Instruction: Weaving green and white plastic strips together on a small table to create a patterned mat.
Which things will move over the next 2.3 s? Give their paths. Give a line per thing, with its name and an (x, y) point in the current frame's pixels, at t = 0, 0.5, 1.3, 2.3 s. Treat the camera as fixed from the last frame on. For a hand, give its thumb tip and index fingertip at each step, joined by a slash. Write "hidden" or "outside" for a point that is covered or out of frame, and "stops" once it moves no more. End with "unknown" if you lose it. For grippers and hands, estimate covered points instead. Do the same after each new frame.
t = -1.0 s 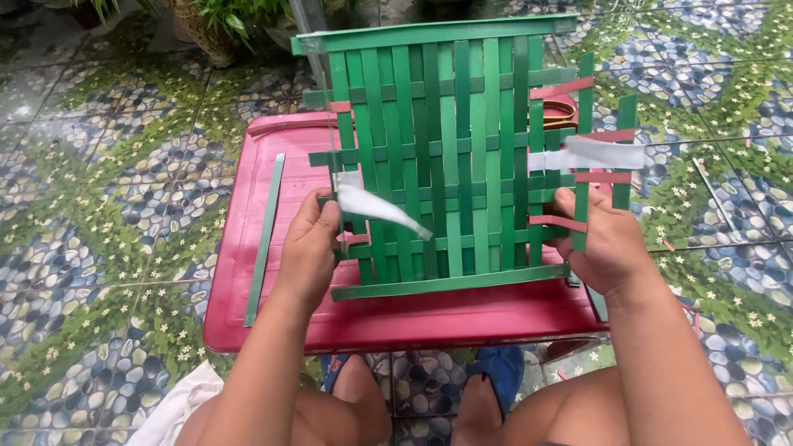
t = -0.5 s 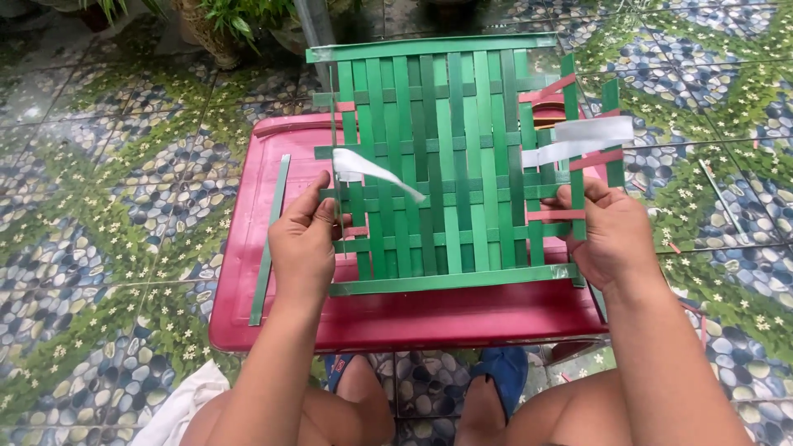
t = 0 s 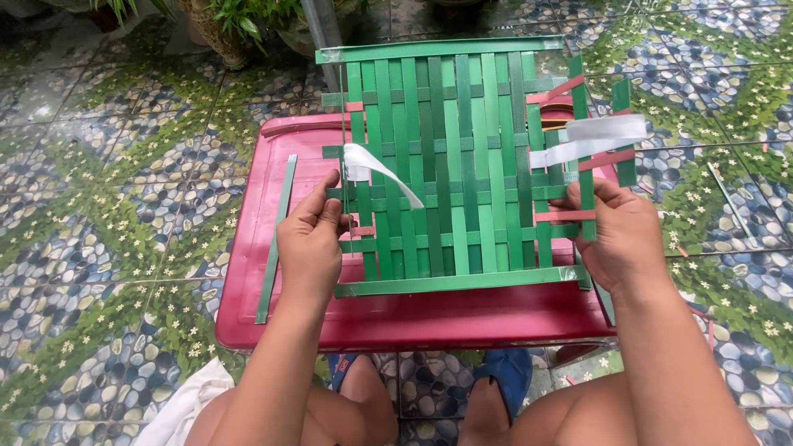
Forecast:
green woven plastic mat: (452, 166) (451, 150) (462, 157) (469, 160)
left hand: (336, 202)/(332, 174) (323, 194)/(327, 179) (331, 203)/(345, 199) (339, 204)/(359, 209)
right hand: (570, 187)/(575, 185) (575, 183)/(575, 183) (576, 197)/(577, 187) (571, 191)/(559, 205)

